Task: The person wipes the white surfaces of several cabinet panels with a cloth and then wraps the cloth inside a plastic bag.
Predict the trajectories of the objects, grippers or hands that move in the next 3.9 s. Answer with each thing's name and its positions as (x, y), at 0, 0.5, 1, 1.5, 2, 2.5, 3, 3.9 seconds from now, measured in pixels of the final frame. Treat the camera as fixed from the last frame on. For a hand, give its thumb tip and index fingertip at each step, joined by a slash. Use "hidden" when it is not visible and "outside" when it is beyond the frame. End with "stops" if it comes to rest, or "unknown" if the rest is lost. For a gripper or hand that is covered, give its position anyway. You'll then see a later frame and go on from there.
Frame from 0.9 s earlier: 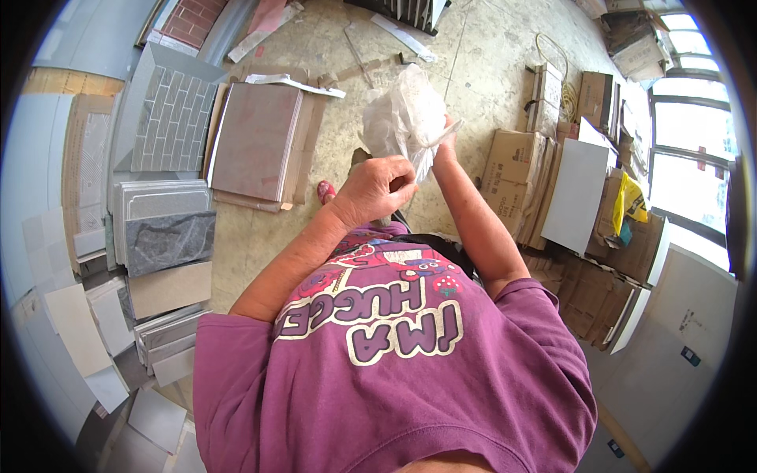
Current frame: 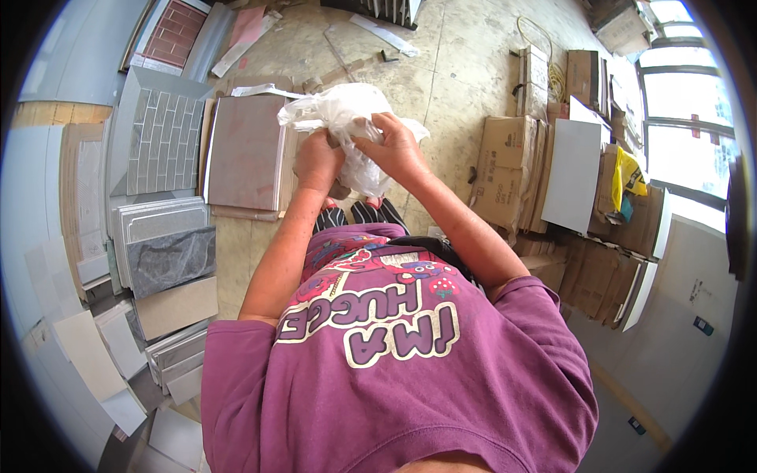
white plastic bag: (352, 124) (348, 132) (364, 127) (375, 130) (364, 114) (358, 94) (352, 93) (381, 119)
grey-brown cloth: (338, 187) (311, 178) (319, 177) (335, 175) (343, 168) (353, 156) (389, 150) (374, 171)
left hand: (348, 138)/(337, 133) (329, 135)/(316, 130) (322, 134)/(308, 125) (339, 134)/(333, 128) (331, 118)/(334, 118) (327, 112)/(329, 106) (326, 105)/(325, 103) (346, 120)/(351, 116)
right hand: (359, 139)/(366, 122) (383, 137)/(385, 131) (409, 129)/(407, 121) (408, 124)/(412, 121) (400, 127)/(403, 113) (359, 175)/(367, 153) (389, 138)/(389, 138) (388, 159)/(397, 158)

